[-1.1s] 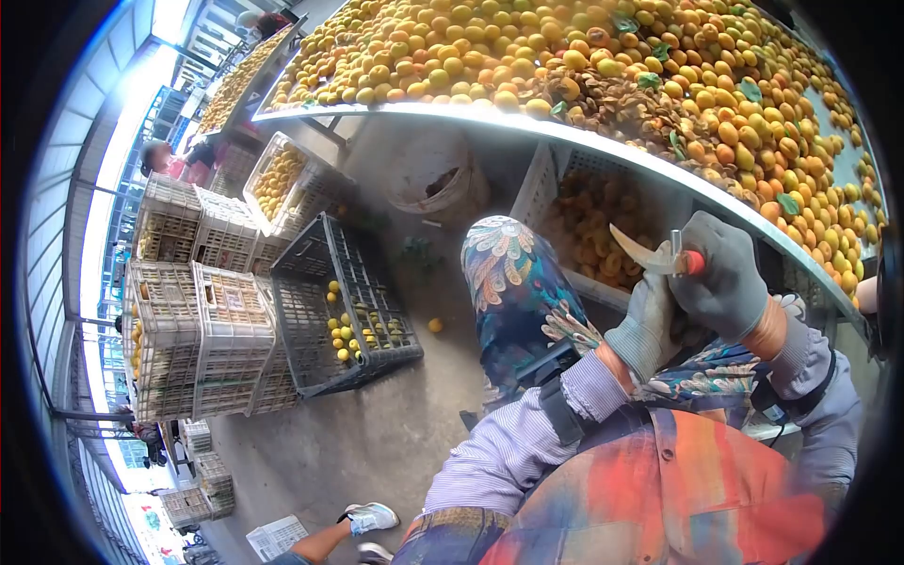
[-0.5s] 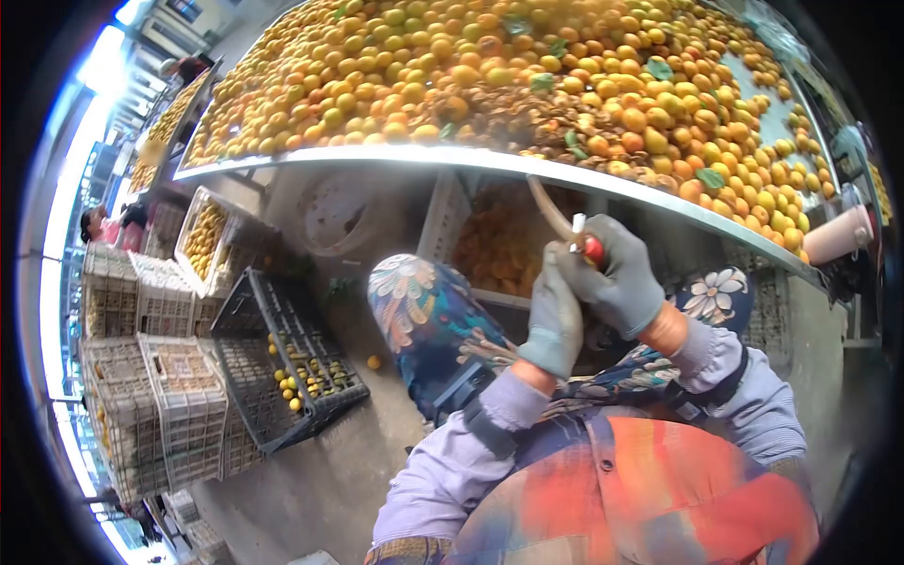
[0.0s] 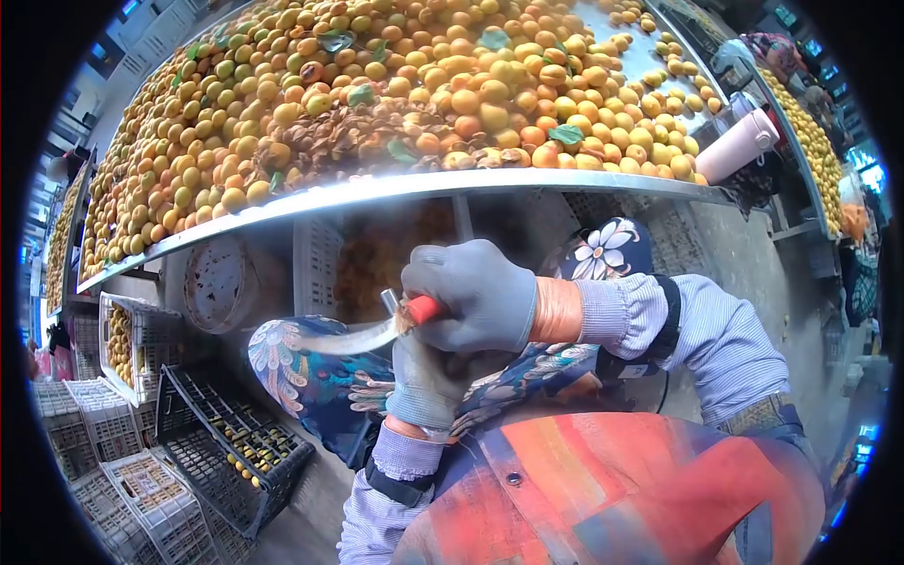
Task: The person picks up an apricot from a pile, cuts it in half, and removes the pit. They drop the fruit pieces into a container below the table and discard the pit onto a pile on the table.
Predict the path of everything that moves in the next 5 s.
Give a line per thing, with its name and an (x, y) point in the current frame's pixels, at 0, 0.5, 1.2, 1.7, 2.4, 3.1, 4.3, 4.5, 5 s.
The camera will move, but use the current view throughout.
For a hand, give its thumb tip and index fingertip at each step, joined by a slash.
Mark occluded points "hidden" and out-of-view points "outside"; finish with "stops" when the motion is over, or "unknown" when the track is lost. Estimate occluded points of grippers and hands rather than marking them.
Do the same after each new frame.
curved knife with red handle: (379, 331) (415, 223) (425, 206) (464, 259) (470, 293) (466, 269) (457, 269) (467, 266) (470, 269)
yellow apricot: hidden hidden (428, 274) (418, 277) (433, 271) (432, 257) (426, 257) (444, 258) (429, 247)
left hand: (410, 302)/(447, 288) (404, 259)/(417, 265) (411, 252)/(423, 251) (392, 265)/(420, 254) (409, 271)/(439, 247) (434, 257)/(438, 239) (438, 251)/(439, 250) (446, 258)/(448, 253) (417, 246)/(438, 242)
right hand: (422, 322)/(423, 297) (409, 262)/(424, 259) (425, 238)/(426, 242) (472, 283)/(460, 288) (488, 310)/(487, 349) (477, 293)/(481, 293) (461, 289)/(463, 308) (465, 286)/(475, 300) (469, 291)/(474, 306)

